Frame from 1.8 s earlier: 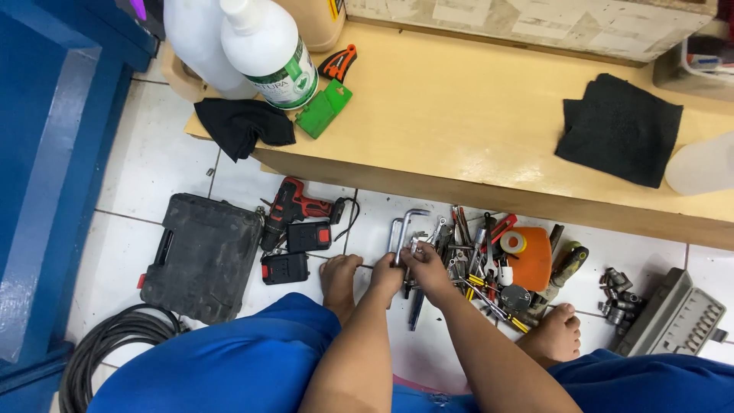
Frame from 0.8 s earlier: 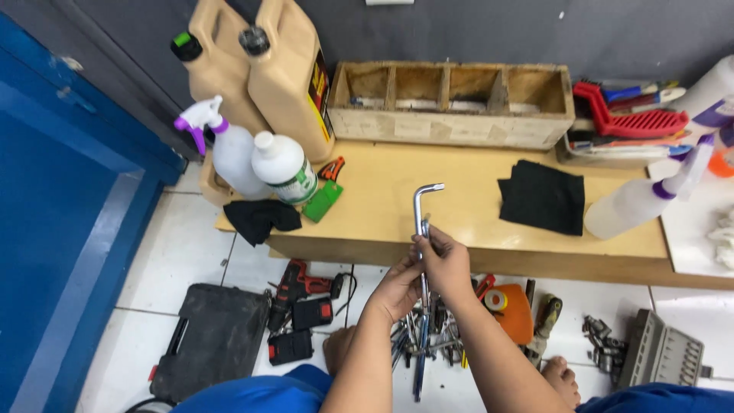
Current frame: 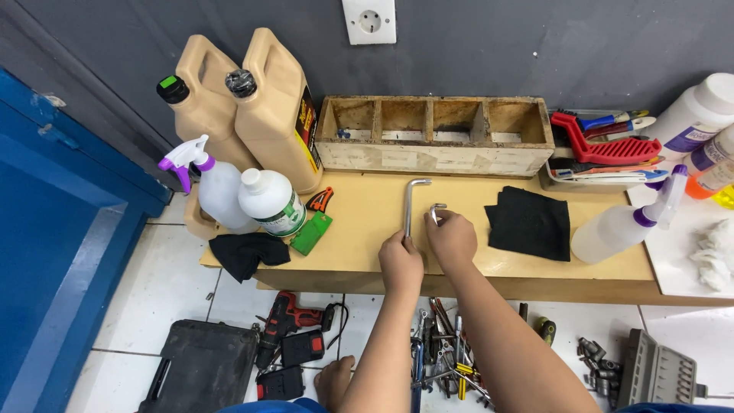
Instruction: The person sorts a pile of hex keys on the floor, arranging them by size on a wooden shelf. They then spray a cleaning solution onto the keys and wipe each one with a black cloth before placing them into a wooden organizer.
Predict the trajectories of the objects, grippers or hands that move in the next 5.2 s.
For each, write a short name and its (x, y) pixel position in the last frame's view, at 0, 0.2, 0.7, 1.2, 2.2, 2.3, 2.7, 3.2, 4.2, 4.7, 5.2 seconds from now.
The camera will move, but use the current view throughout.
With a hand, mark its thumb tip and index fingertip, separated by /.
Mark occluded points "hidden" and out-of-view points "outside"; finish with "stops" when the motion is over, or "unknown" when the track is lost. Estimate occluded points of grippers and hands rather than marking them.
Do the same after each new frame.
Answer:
short thick chrome hex key: (436, 223) (435, 219) (430, 217) (422, 218) stops
medium thick chrome hex key: hidden hidden hidden (374, 326) (379, 325) (376, 320) (389, 306) (445, 244) (434, 234) (434, 227) (434, 227)
left hand: (407, 240)/(404, 234) (407, 236)/(403, 233) (412, 240)/(405, 234) (355, 301)/(364, 313) (378, 348)/(378, 345) (381, 345)/(379, 340) (387, 323)/(384, 313) (449, 297)/(441, 268) (432, 301)/(426, 311) (387, 342)/(383, 337) (394, 331)/(389, 333)
right hand: (430, 218)/(434, 218) (426, 218)/(433, 214) (421, 213)/(434, 213) (429, 287)/(424, 290) (376, 333)/(382, 329) (373, 331)/(379, 328) (386, 315)/(389, 310) (441, 264)/(446, 259) (444, 259)/(446, 251) (407, 328)/(408, 323) (396, 334)/(396, 330)

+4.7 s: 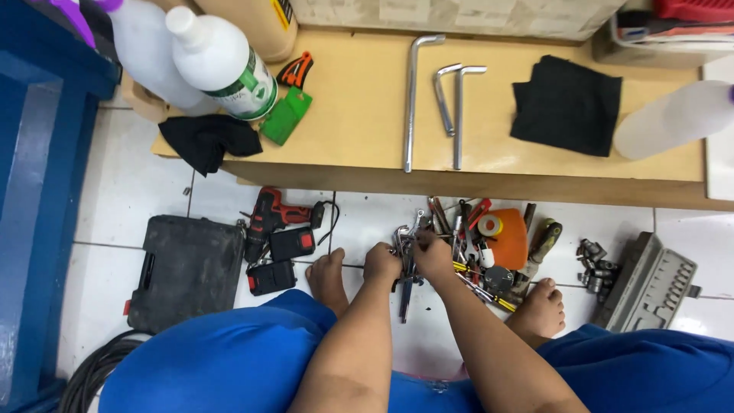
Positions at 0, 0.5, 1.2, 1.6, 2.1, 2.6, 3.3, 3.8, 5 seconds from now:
short chrome hex key: hidden (394, 235) (399, 240) (435, 245) (515, 213) (498, 161) (500, 147) (465, 126) (465, 126)
short slim chrome hex key: hidden (400, 239) (404, 239) (435, 232) (506, 193) (486, 153) (492, 146) (475, 146) (475, 146)
left hand: (392, 256)/(387, 249) (400, 244)/(394, 245) (405, 242)/(398, 241) (431, 228)/(427, 225) (487, 206)/(486, 192) (471, 205)/(477, 186) (465, 194)/(479, 183) (407, 247)/(408, 238) (405, 259)/(407, 261)
right hand: (417, 243)/(417, 237) (403, 249)/(402, 244) (402, 244)/(405, 241) (431, 244)/(436, 226) (490, 201)/(495, 184) (483, 155)/(485, 142) (484, 150)/(488, 141) (447, 219)/(449, 213) (415, 261)/(415, 259)

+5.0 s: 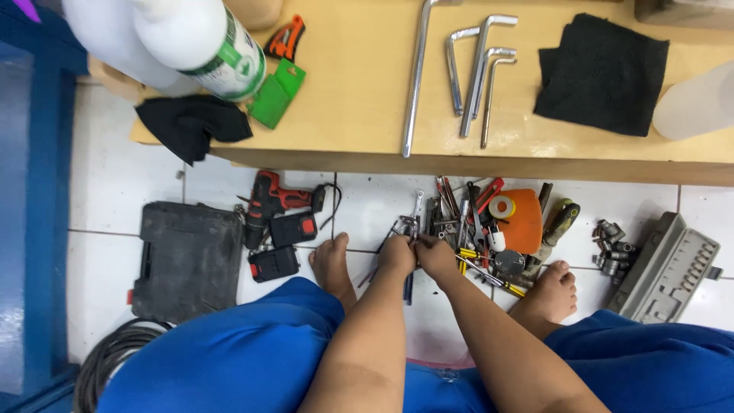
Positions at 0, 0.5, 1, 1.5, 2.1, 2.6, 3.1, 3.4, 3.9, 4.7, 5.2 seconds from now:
long chrome hex key: (409, 264) (398, 243) (416, 239) (479, 184) (508, 124) (470, 98) stops
extra-long chrome hex key: (411, 272) (403, 247) (420, 240) (481, 190) (508, 137) (476, 109) (491, 110) (488, 112) (480, 113) (481, 104) (481, 104)
left hand: (407, 243)/(410, 244) (398, 224)/(406, 230) (421, 241)/(418, 240) (467, 200)/(476, 182) (488, 176)/(513, 129) (466, 153)/(468, 107) (477, 143)/(470, 105) (474, 140)/(471, 104) (478, 145)/(474, 108) (390, 255)/(383, 252) (375, 265)/(376, 262)
right hand: (418, 245)/(418, 241) (403, 255)/(403, 243) (414, 258)/(414, 233) (476, 207)/(475, 194) (519, 139)/(521, 134) (479, 110)/(482, 97) (496, 108)/(507, 96) (491, 113)/(502, 98) (481, 121)/(498, 97) (421, 236)/(424, 233) (410, 255)/(408, 243)

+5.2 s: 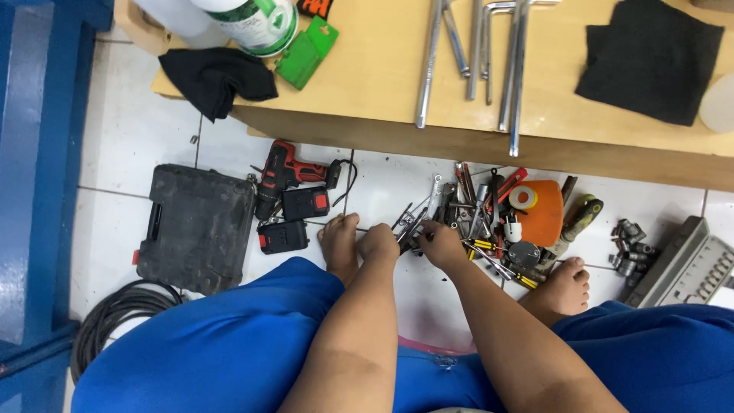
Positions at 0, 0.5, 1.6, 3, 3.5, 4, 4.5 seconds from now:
long slim chrome hex key: hidden (412, 235) (539, 120) (523, 86) stops
left hand: (385, 247)/(386, 244) (403, 234)/(405, 236) (550, 177)/(545, 155) (407, 226)/(406, 221) (384, 251)/(384, 244) (350, 219)/(351, 223) (386, 251)/(390, 244)
right hand: (423, 239)/(422, 227) (408, 225)/(415, 221) (579, 105)/(577, 94) (458, 194)/(459, 198) (416, 241)/(413, 232) (409, 241)/(411, 229) (402, 236)/(408, 226)

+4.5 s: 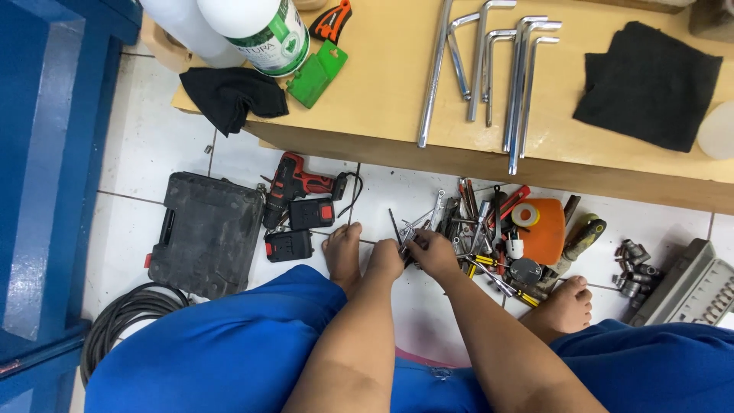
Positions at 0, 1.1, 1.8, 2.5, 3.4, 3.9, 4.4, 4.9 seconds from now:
long slim chrome hex key: (408, 247) (535, 139) (530, 128) (533, 124) (524, 101) stops
long thin chrome hex key: (412, 244) (540, 149) (543, 127) (548, 125) (540, 107) stops
left hand: (394, 258)/(398, 252) (534, 207)/(532, 197) (542, 198)/(539, 169) (550, 193)/(550, 160) (416, 244)/(417, 236) (396, 256)/(394, 253) (395, 260)/(398, 259) (397, 262)/(397, 259)
right hand: (410, 244)/(416, 235) (565, 149)/(566, 144) (576, 119)/(573, 119) (584, 112)/(586, 109) (437, 236)/(436, 234) (434, 253)/(429, 245) (433, 248)/(423, 242) (432, 247)/(429, 239)

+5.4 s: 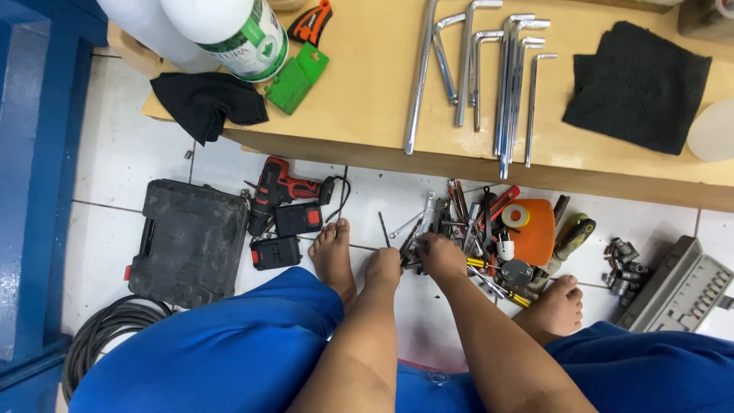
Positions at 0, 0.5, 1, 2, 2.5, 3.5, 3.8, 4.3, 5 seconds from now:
small thin hex key: hidden hidden hidden (424, 228) (460, 197) (500, 115) (500, 109) stops
tiny thin hex key: hidden hidden hidden (419, 230) (451, 200) (489, 125) (488, 120) (487, 115) (487, 103)
left hand: (390, 271)/(391, 269) (392, 271)/(394, 270) (395, 267)/(395, 266) (422, 234)/(423, 232) (460, 223)/(455, 222) (502, 151)/(504, 151) (496, 142)/(499, 143) (500, 141)/(493, 140) (407, 250)/(410, 240)
right hand: (425, 252)/(423, 243) (424, 253)/(422, 245) (421, 253)/(422, 244) (433, 222)/(431, 220) (468, 215)/(464, 218) (512, 130)/(515, 126) (512, 122)/(517, 118) (518, 117)/(516, 116) (427, 230)/(426, 233)

